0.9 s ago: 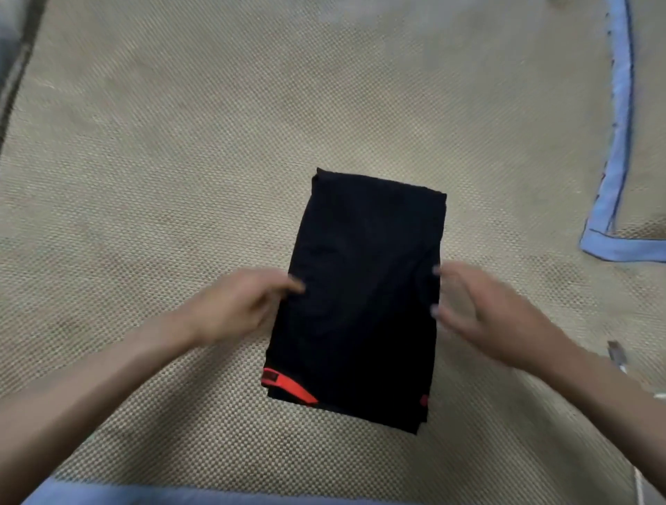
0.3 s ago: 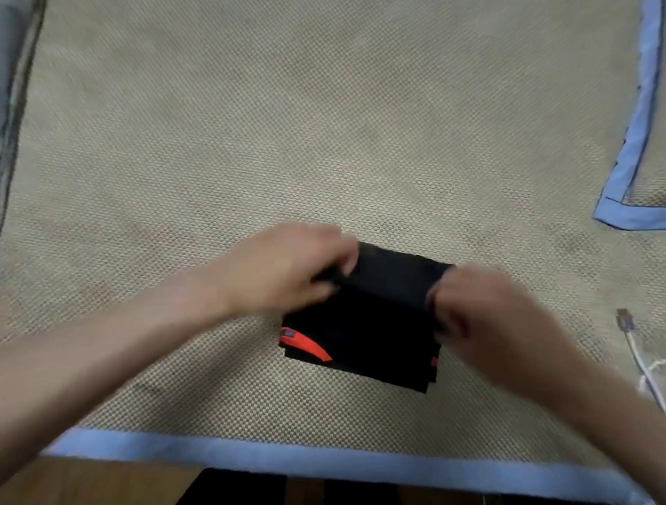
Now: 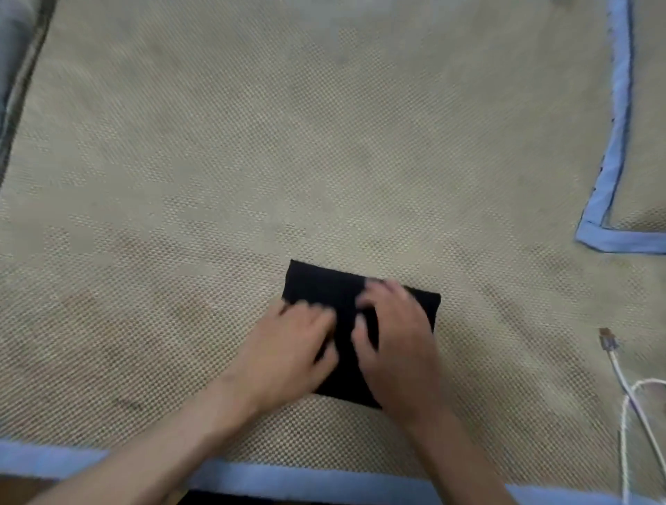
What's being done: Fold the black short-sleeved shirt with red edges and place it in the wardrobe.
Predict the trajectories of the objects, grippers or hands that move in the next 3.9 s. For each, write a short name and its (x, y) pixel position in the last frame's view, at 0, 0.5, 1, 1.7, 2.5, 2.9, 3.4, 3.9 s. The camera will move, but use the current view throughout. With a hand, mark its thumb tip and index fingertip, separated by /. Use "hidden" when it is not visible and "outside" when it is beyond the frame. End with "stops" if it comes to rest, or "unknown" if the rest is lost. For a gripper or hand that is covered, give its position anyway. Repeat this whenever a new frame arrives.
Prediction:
black short-sleeved shirt with red edges: (352, 333) (344, 355) outside hidden hidden hidden hidden hidden
left hand: (338, 345)/(329, 334) (317, 324)/(293, 271) outside unknown
right hand: (359, 321)/(359, 305) (358, 327)/(391, 327) outside/(12, 382) unknown

